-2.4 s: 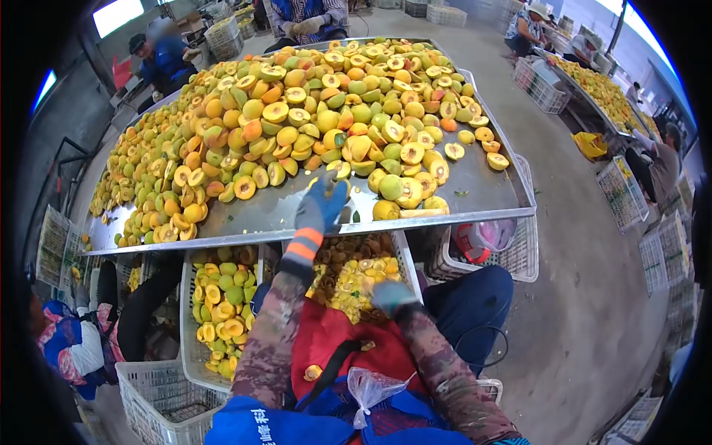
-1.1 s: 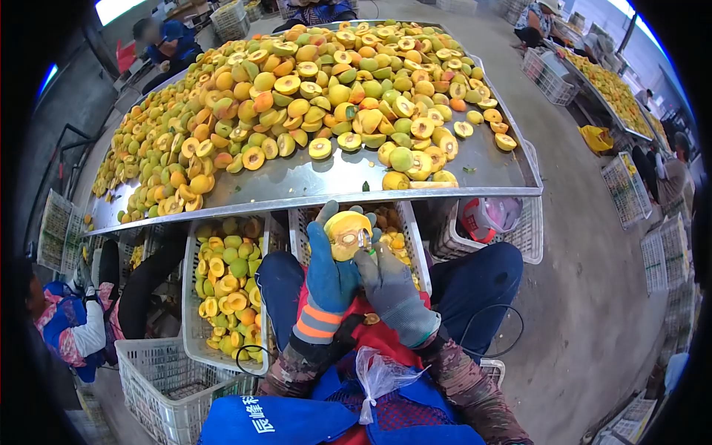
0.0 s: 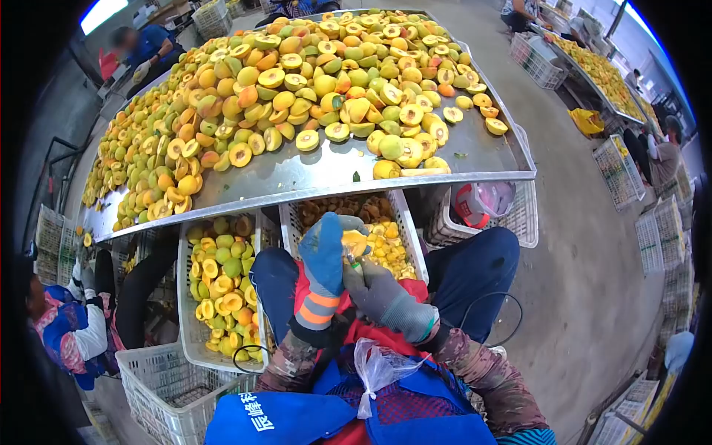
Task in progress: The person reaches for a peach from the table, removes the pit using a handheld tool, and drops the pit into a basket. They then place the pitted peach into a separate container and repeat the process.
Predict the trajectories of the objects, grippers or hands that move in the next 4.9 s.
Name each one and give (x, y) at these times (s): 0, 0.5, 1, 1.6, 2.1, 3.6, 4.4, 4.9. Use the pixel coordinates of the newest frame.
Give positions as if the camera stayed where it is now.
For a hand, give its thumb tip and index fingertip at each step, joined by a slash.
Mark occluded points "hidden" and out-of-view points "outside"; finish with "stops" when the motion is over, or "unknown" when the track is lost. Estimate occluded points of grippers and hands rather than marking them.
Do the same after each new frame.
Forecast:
metal pitting tool with green handle: (355, 263) (351, 273) (335, 275) (324, 275) hidden (338, 244) (318, 265) (363, 257)
yellow peach half: (354, 243) (351, 254) (336, 252) (328, 260) (194, 261) hidden hidden hidden
yellow peach half: hidden hidden hidden hidden hidden (332, 224) (306, 232) hidden
left hand: (332, 217)/(354, 223) (349, 237)/(359, 245) (328, 241)/(339, 241) (316, 235)/(336, 244) (194, 254)/(187, 247) (308, 203)/(333, 208) (283, 199)/(305, 215) (286, 185)/(302, 167)
right hand: (344, 269)/(349, 282) (340, 281)/(353, 289) (325, 289)/(337, 302) (321, 287)/(337, 297) (366, 261)/(374, 260) (334, 256)/(341, 251) (320, 278)/(330, 286) (361, 267)/(370, 265)

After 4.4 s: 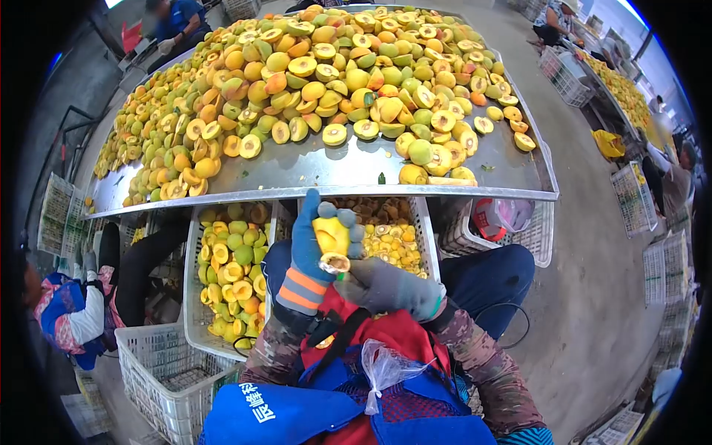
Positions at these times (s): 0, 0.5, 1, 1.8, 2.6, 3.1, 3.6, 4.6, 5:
metal pitting tool with green handle: (340, 270) (381, 261) (428, 226) (388, 250) (361, 268) (349, 281) (389, 264) (370, 204) (375, 242)
green-skinned peach half: (419, 151) (419, 151) (392, 167) (364, 244) (354, 257) (347, 268) hidden hidden hidden
yellow-green peach half: (334, 135) (334, 135) (334, 135) (334, 135) (334, 135) (334, 135) (334, 135) (353, 193) (369, 234)
left hand: (311, 199)/(332, 218) (312, 183)/(331, 165) (373, 152)/(395, 146) (354, 256)/(371, 215) (328, 244)/(352, 242) (320, 229)/(344, 256) (225, 294)/(226, 291) (322, 175)/(350, 166) (335, 215)/(364, 208)
right hand: (341, 283)/(350, 292) (378, 271)/(386, 270) (417, 248)/(414, 261) (382, 274)/(389, 272) (354, 281)/(367, 273) (345, 293)/(353, 313) (388, 267)/(398, 269) (371, 222)/(378, 220) (366, 257)/(382, 253)

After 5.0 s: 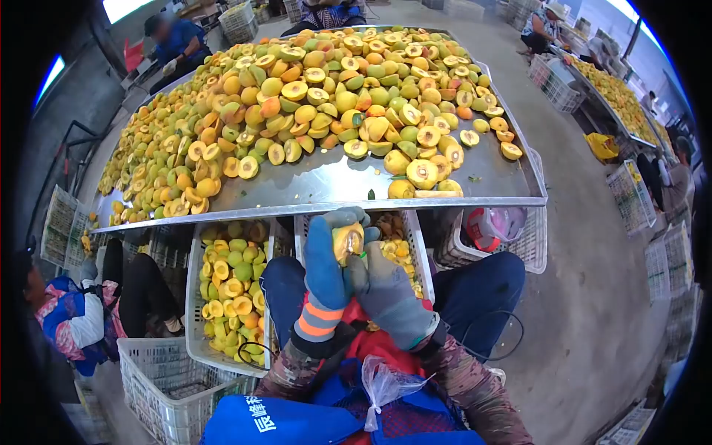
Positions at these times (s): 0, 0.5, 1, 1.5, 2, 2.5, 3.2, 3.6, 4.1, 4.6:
metal pitting tool with green handle: (358, 249) (349, 260) (340, 271) (359, 272) (361, 244) (364, 195) (334, 271) (333, 270) (338, 252) (359, 268)
yellow-green peach half: (348, 240) (364, 266) (335, 256) (247, 257) hidden hidden hidden hidden hidden hidden
greenish peach half: (355, 148) (355, 148) (355, 148) (355, 148) (358, 149) (342, 191) (326, 257) (326, 259) (316, 236) hidden
left hand: (317, 224)/(346, 217) (347, 231)/(364, 235) (315, 221)/(342, 245) (248, 242)/(245, 235) (362, 147)/(339, 140) (323, 171)/(339, 164) (305, 220)/(336, 240) (321, 230)/(342, 252) (297, 205)/(312, 211) (236, 174)/(232, 162)
right hand: (350, 263)/(365, 260) (356, 281)/(358, 279) (332, 285)/(344, 305) (355, 284)/(361, 285) (384, 259)/(391, 259) (364, 224)/(370, 212) (328, 282)/(336, 273) (328, 291)/(337, 301) (335, 272)/(337, 282) (357, 279)/(368, 276)

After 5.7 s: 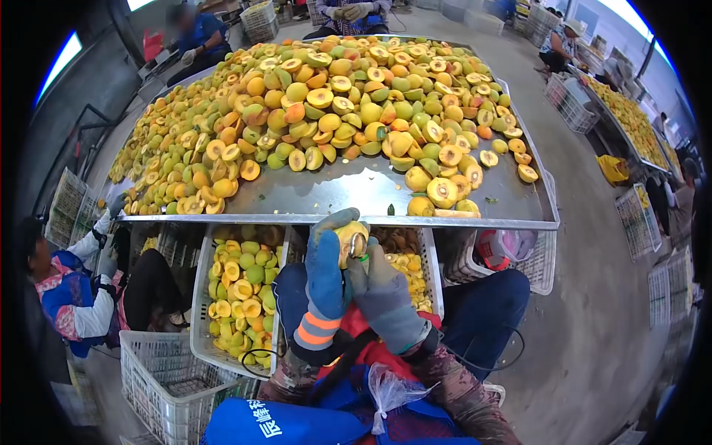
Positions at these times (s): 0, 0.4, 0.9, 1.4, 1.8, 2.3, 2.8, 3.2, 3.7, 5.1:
metal pitting tool with green handle: (359, 248) (360, 276) (364, 285) hidden hidden hidden (373, 261) (355, 275) (357, 275) (342, 307)
yellow peach half: (350, 240) (363, 256) (368, 273) hidden hidden hidden hidden hidden hidden hidden
yellow peach half: hidden hidden hidden hidden hidden hidden (361, 233) (342, 267) (348, 271) (328, 296)
round golden peach half: hidden hidden hidden hidden hidden (450, 174) (374, 182) stops
left hand: (326, 236)/(349, 217) (339, 238)/(363, 235) (359, 249)/(378, 261) (251, 272)/(250, 266) (493, 193)/(494, 174) (388, 193)/(395, 181) (342, 219)/(353, 210) (342, 261)/(342, 239) (321, 257)/(344, 240) (318, 261)/(342, 282)
right hand: (349, 261)/(363, 253) (354, 285)/(361, 275) (357, 300)/(364, 316) (386, 307)/(394, 302) (394, 309)/(391, 303) (381, 311)/(387, 301) (375, 279)/(382, 274) (353, 294)/(364, 291) (353, 289)/(366, 285) (336, 323)/(343, 335)

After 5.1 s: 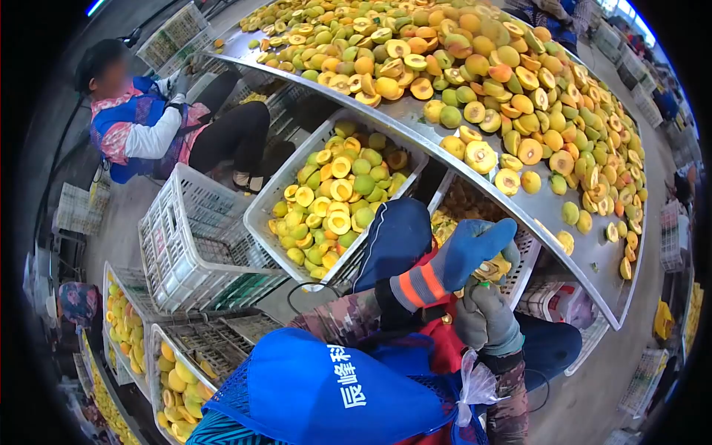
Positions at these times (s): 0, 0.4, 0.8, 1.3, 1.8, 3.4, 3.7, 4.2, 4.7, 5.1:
metal pitting tool with green handle: (485, 283) (486, 272) (500, 271) (538, 251) (545, 260) (523, 279) (482, 273) (536, 265) (542, 271) (529, 282)
large yellow peach half: (481, 157) (481, 157) (484, 157) (521, 191) (543, 247) (418, 208) hidden hidden hidden hidden
orange-yellow peach half: (453, 147) (453, 147) (453, 147) (453, 147) (453, 147) (453, 147) (453, 147) (513, 169) (533, 256) (531, 275)
left hand: (507, 230)/(510, 262) (305, 171)/(313, 174) (491, 163)/(471, 139) (538, 195)/(534, 171) (545, 238)/(558, 221) (413, 189)/(426, 183) (407, 148)/(399, 129) (517, 168)/(521, 145) (543, 230)/(554, 238) (547, 261)/(548, 260)
right hand: (468, 294)/(467, 310) (477, 278)/(482, 284) (494, 278)/(495, 283) (525, 268)/(526, 269) (529, 270)/(533, 273) (510, 286)/(509, 309) (479, 274)/(473, 285) (529, 276)/(515, 283) (537, 282)/(513, 295) (523, 290)/(508, 300)

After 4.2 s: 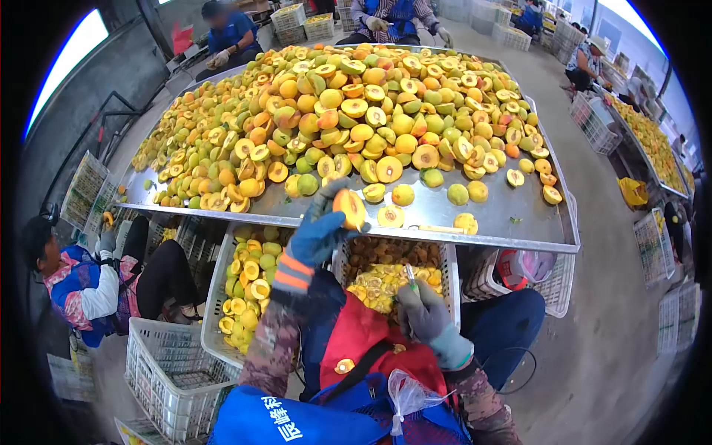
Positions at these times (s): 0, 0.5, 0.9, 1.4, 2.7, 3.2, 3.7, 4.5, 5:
metal pitting tool with green handle: (411, 276) (403, 283) (398, 299) (392, 301) (396, 305) (381, 314) (392, 300) (411, 271) (403, 290)
orange-yellow peach half: (348, 209) (386, 276) (394, 292) (383, 298) (386, 296) (388, 300) (267, 297) hidden hidden
yellow peach half with red pit: (390, 217) (390, 217) (390, 217) (390, 217) (390, 217) (390, 217) (390, 217) (386, 240) (394, 272)
left hand: (339, 212)/(343, 186) (366, 257)/(389, 254) (383, 280)/(397, 273) (372, 285)/(388, 279) (380, 307)/(389, 278) (381, 273)/(390, 293) (258, 278)/(267, 271) (381, 220)/(392, 216) (361, 256)/(399, 256)
right hand: (406, 290)/(401, 301) (399, 297)/(390, 316) (394, 309)/(388, 322) (379, 317)/(381, 332) (391, 309)/(385, 332) (371, 320)/(377, 333) (394, 301)/(390, 318) (412, 289)/(415, 285) (396, 302)/(403, 296)

